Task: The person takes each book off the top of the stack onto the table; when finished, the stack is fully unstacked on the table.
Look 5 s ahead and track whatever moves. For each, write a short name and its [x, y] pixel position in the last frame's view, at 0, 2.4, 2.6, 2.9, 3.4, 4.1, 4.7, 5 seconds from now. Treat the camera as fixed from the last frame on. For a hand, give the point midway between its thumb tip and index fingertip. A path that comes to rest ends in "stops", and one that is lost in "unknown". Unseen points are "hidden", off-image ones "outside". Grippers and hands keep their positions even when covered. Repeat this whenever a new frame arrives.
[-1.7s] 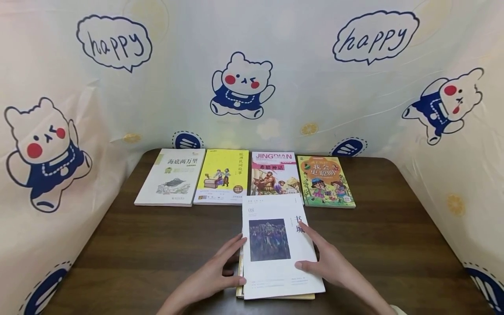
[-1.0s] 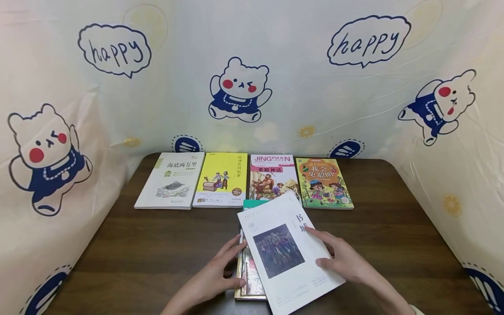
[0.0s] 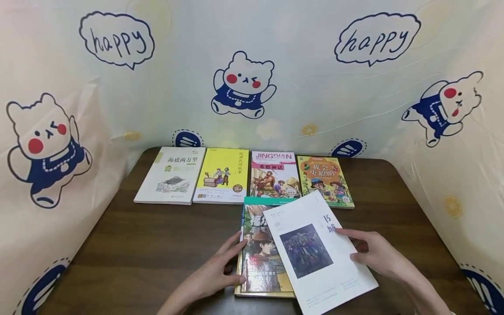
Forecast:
white book with dark square picture: [319, 251] [372, 185] [370, 184] [368, 182] stops
right hand: [337, 246] [389, 183] unknown

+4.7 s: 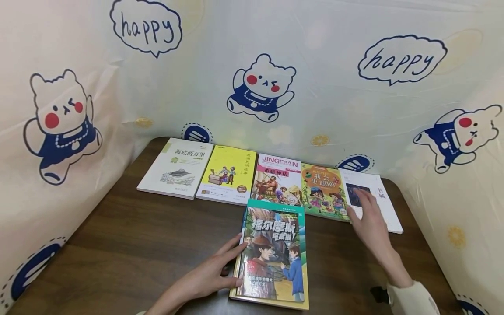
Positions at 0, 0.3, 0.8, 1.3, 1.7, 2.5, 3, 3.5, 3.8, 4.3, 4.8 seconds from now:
Sherlock Holmes cartoon book: [273, 253] [273, 253] [273, 253] [274, 252] [279, 254] [291, 266] [310, 268] [319, 272] [330, 273] [375, 274] [390, 268]
right hand: [344, 199] [319, 222] [284, 246] [284, 246] [289, 248] [300, 258] [320, 261] [333, 264] [344, 267] [395, 276] [410, 271]

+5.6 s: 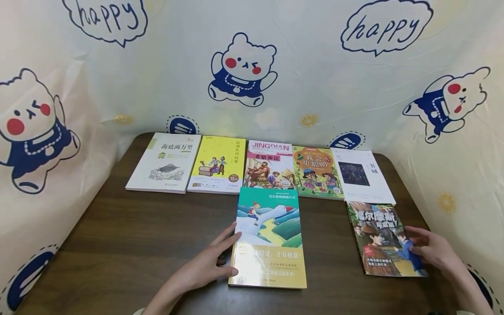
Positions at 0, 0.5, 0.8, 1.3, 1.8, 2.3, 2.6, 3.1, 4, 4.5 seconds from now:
teal and yellow book: [268, 235] [268, 235] [268, 235] [268, 235] [268, 235] [268, 236] [269, 237] [274, 239] [289, 247] [297, 250]
right hand: [403, 239] [405, 234] [400, 225] [369, 216] [301, 228] [280, 238] [281, 238] [286, 240] [309, 248] [319, 250]

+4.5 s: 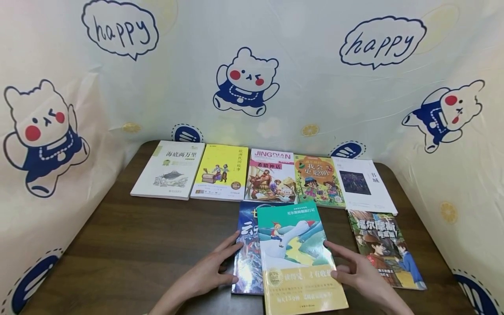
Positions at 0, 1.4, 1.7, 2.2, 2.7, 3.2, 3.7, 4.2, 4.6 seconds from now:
teal and yellow book: [298, 256] [343, 244] [335, 248] [334, 249] stops
right hand: [320, 257] [367, 250] [358, 252] [353, 256] [351, 256] [349, 257] [345, 257] [329, 242] [305, 240]

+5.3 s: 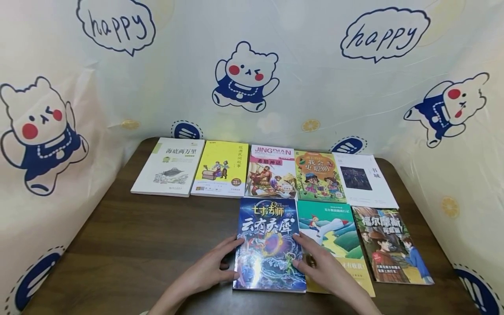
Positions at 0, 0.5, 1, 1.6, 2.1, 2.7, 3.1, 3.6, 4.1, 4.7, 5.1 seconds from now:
dark blue fantasy book: [269, 243] [267, 244] [261, 239] [261, 239] [239, 231] [196, 228] [198, 237] [202, 244] stops
left hand: [237, 256] [235, 254] [230, 247] [228, 240] [206, 236] [159, 234] [162, 240] [172, 244] [174, 248] stops
right hand: [284, 249] [279, 253] [276, 258] [279, 257] stops

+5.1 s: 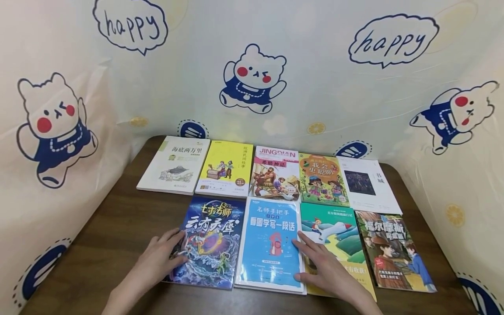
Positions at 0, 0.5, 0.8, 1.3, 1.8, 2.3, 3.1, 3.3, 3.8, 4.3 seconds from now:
light blue book with white border: [271, 243] [271, 243] [271, 243] [271, 243] [273, 242] [267, 238] [180, 222] [158, 226] [135, 231] [141, 233]
left hand: [180, 246] [221, 242] [237, 249] [246, 249] [244, 241] [237, 236] [144, 222] [123, 224] [99, 230] [108, 232]

